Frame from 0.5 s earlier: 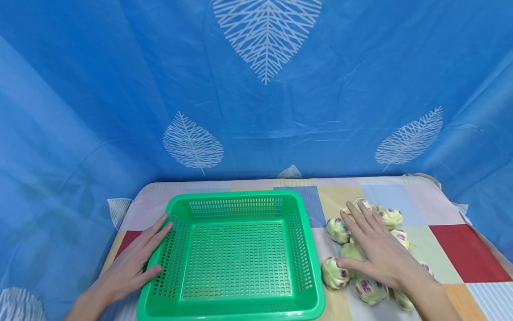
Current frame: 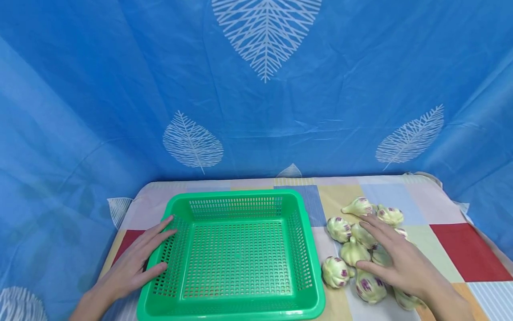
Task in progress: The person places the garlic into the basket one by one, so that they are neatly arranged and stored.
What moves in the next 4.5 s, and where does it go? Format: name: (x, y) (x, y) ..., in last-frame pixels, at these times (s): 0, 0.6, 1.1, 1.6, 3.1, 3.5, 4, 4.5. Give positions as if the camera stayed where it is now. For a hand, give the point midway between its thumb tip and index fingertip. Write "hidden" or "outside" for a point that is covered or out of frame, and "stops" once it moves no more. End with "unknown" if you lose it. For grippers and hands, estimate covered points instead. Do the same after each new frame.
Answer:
purple-streaked garlic bulb: (420, 269) (420, 269) (420, 269) (420, 269) (416, 268) (425, 270) (418, 250) (355, 220)
right hand: (359, 242) (407, 257) (435, 267) (437, 272) (418, 264) (425, 263) (420, 243) (356, 216)

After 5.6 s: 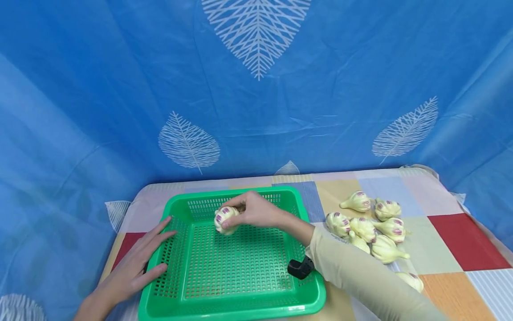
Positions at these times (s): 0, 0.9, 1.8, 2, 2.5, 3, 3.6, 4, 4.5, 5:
purple-streaked garlic bulb: (227, 219) (195, 233) stops
right hand: (221, 221) (189, 234) (186, 233) (186, 235) (216, 225) (281, 238) (352, 247) (412, 259) (436, 289) (409, 276)

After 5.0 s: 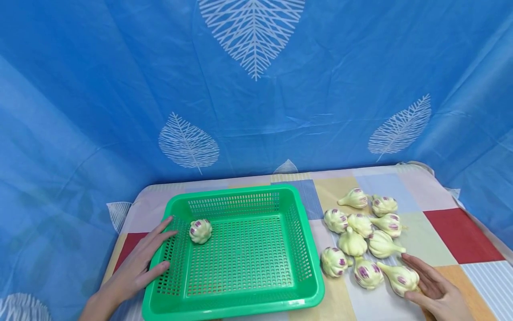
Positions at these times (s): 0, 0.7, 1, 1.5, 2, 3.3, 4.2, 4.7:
purple-streaked garlic bulb: (402, 279) (405, 279) (409, 275) (370, 247) (303, 225) (223, 219) (213, 228) (215, 228)
right hand: (407, 270) (403, 274) (408, 270) (374, 243) (305, 225) (219, 226) (211, 235) (211, 235)

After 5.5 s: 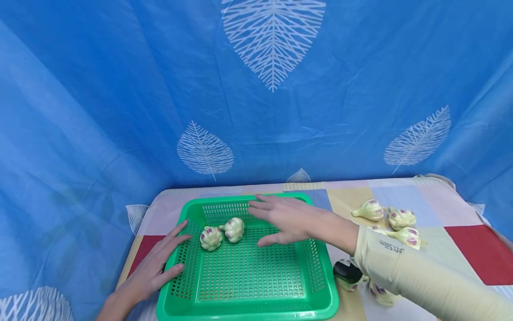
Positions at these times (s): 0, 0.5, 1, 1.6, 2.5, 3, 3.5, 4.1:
right hand: (254, 228) (289, 218) (347, 224) (425, 251) (429, 244) (411, 231) (407, 235) (412, 230)

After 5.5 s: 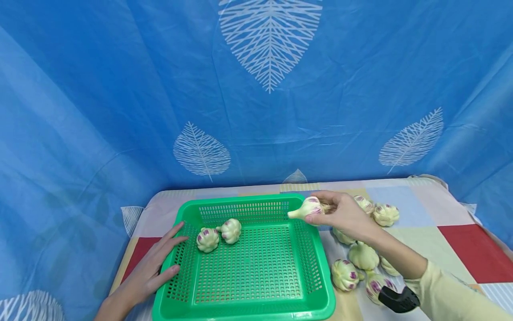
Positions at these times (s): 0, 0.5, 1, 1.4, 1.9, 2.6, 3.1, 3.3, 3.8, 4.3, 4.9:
purple-streaked garlic bulb: (310, 209) (267, 217) (254, 225) (250, 229) stops
right hand: (310, 206) (262, 221) (250, 235) (248, 242) (248, 245) (265, 215) (313, 225) (333, 232) (387, 247) (426, 273) (394, 256)

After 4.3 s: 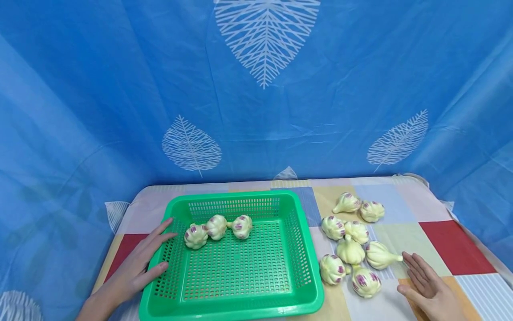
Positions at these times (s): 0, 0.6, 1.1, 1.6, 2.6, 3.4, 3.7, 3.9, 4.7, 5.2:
purple-streaked garlic bulb: (379, 255) (379, 254) (379, 253) (385, 251) (359, 224) (302, 221) (284, 220) (277, 221) (267, 228) (266, 231)
right hand: (409, 266) (380, 251) (376, 249) (381, 246) (356, 221) (297, 224) (279, 226) (271, 229) (267, 237) (266, 238)

